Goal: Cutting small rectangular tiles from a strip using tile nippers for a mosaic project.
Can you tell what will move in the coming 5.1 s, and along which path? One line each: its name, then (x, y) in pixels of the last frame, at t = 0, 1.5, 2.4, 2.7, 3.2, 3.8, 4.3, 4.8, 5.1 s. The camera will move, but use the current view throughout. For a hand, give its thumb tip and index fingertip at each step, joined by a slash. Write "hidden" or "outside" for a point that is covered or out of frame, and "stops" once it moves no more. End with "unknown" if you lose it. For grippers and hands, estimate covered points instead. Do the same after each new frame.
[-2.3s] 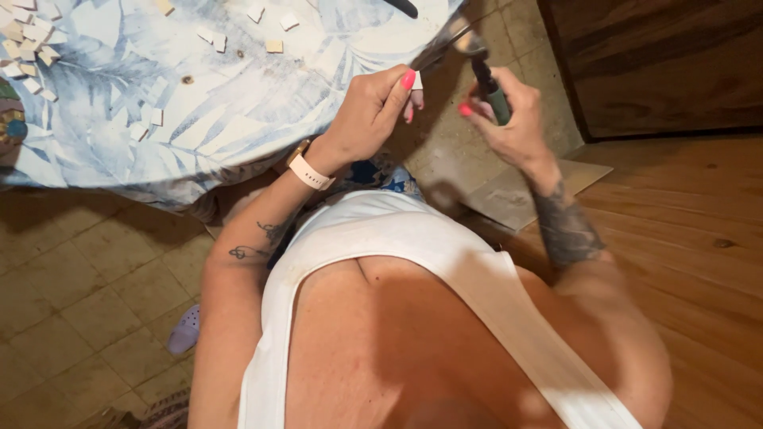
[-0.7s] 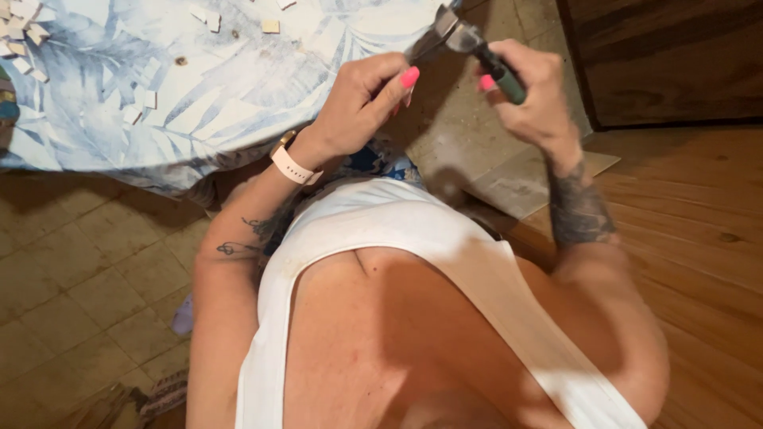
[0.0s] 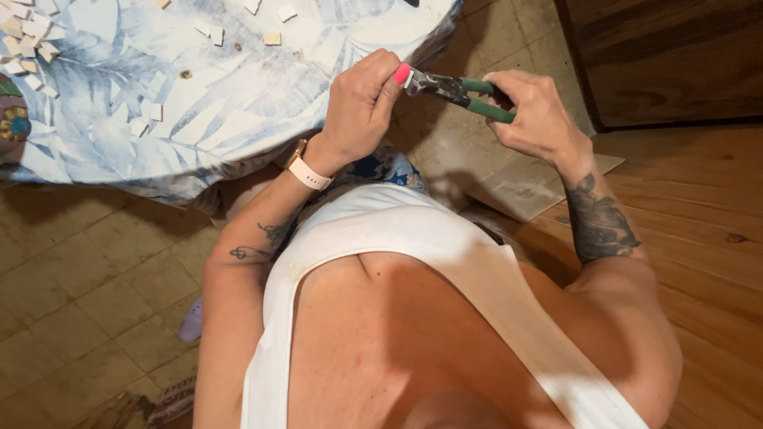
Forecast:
green-handled tile nippers: (453, 92) (469, 85) (466, 88) stops
small white tile piece: (408, 79) (430, 66) (419, 76) (418, 75) (419, 72) (418, 72) (415, 78) stops
left hand: (402, 68)/(389, 95) (426, 59)/(411, 81) (416, 65)/(404, 83) (414, 64)/(406, 84) (415, 60)/(406, 81) (413, 61)/(405, 82) (412, 68)/(402, 85) stops
right hand: (501, 111)/(485, 100) (510, 115)/(501, 100) (515, 114)/(504, 101) (510, 112)/(501, 103) (505, 110)/(491, 91) (504, 112)/(491, 97) (506, 111)/(491, 92) (505, 110)/(494, 104) (499, 110)/(487, 93)

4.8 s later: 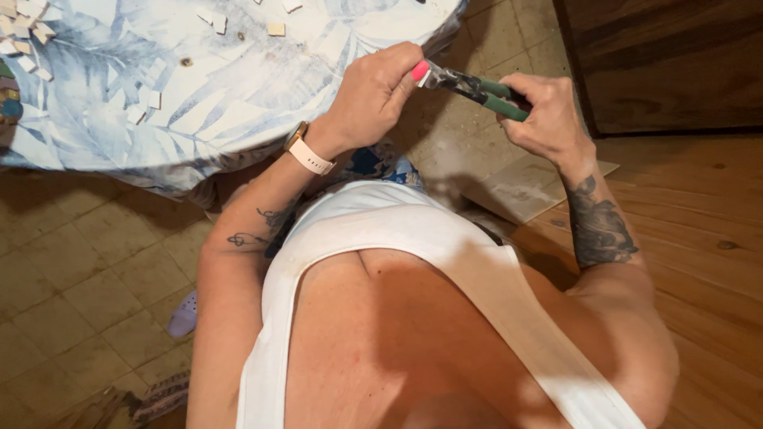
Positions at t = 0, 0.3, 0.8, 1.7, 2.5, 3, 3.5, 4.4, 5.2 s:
green-handled tile nippers: (471, 87) (469, 87) (469, 89) (466, 92) (466, 94) (476, 24) (398, 16) (413, 58) (484, 85)
small white tile piece: (219, 23) (219, 23) (219, 23) (219, 23) (219, 23) (219, 23) (219, 23) (296, 51) (413, 90)
left hand: (421, 67)/(412, 83) (420, 67)/(410, 84) (420, 70)/(410, 87) (418, 71)/(406, 88) (415, 73)/(408, 90) (257, 123)/(261, 129) (140, 100)/(116, 124) (289, 47)/(271, 47) (400, 103)/(394, 86)
right hand: (511, 111)/(500, 105) (506, 111)/(494, 94) (508, 115)/(494, 102) (499, 116)/(491, 108) (501, 115)/(494, 113) (446, 92)/(433, 82) (359, 88)/(381, 102) (400, 97)/(390, 87) (404, 103)/(405, 86)

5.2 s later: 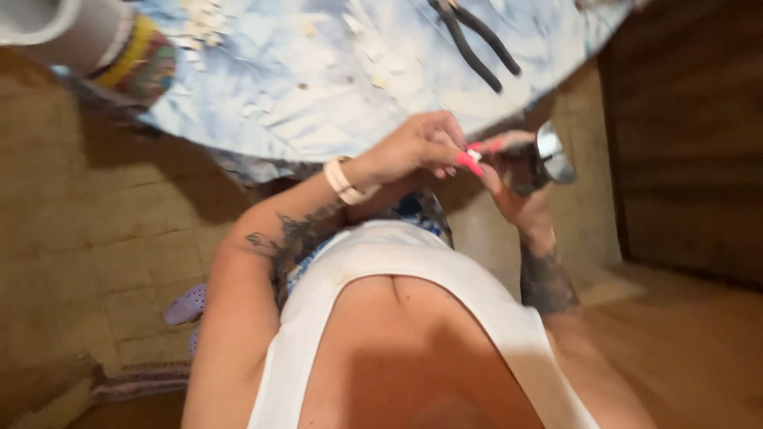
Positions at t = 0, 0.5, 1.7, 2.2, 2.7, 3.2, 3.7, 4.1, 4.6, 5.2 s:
green-handled tile nippers: (539, 162) (512, 171) (518, 145) (523, 150) (527, 156) (532, 160) (535, 163) (531, 161) stops
small white tile piece: (475, 155) (488, 156) (484, 122) (483, 129) (485, 137) (494, 141) stops
left hand: (465, 159)/(463, 146) (476, 155)/(480, 174) (484, 114)/(463, 132) (486, 123)/(461, 142) (490, 132)/(471, 146) (497, 132)/(480, 147) (500, 135)/(481, 150) stops
right hand: (469, 159)/(474, 146) (468, 164)/(486, 151) (538, 167)/(538, 155) (550, 172)/(548, 174) (558, 177)/(556, 176) (567, 186)/(567, 184) (559, 182)/(559, 179) (558, 184)/(558, 182) (561, 186)/(561, 187) (552, 188)/(549, 184)

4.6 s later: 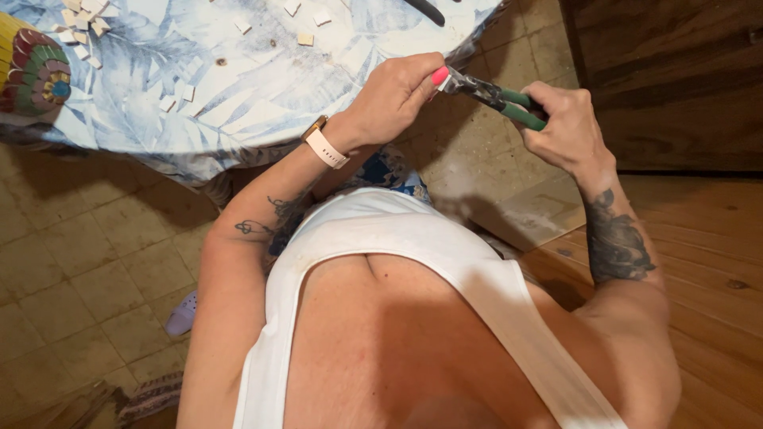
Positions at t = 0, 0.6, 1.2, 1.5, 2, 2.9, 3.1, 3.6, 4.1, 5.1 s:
green-handled tile nippers: (489, 95) (486, 98) (492, 91) (521, 70) (510, 61) (477, 101) stops
small white tile piece: (444, 82) (444, 85) (444, 80) (459, 83) (450, 108) (434, 81) (431, 78) (433, 84) stops
left hand: (443, 72)/(428, 93) (443, 76)/(427, 92) (442, 69)/(434, 99) (452, 81)/(463, 100) (451, 98)/(460, 124) (431, 74)/(419, 96) (427, 71)/(415, 91) (428, 75)/(417, 92) stops
right hand: (524, 116)/(524, 117) (515, 120)/(511, 116) (500, 111)/(507, 112) (451, 100)/(479, 85) (450, 109)/(464, 89) (501, 119)/(502, 115) (503, 120)/(507, 116) stops

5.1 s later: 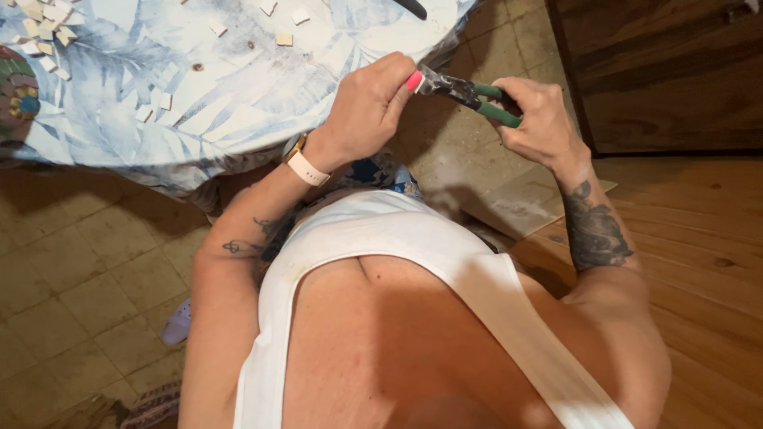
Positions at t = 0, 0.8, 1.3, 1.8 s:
green-handled tile nippers: (466, 93) (432, 36) (456, 45) (450, 50)
left hand: (415, 77)/(403, 92) (190, 65)/(154, 66) (204, 37)/(201, 17) (227, 25)/(197, 21)
right hand: (497, 111)/(495, 107) (415, 83)/(403, 86) (438, 86)/(420, 88) (432, 92)/(415, 91)

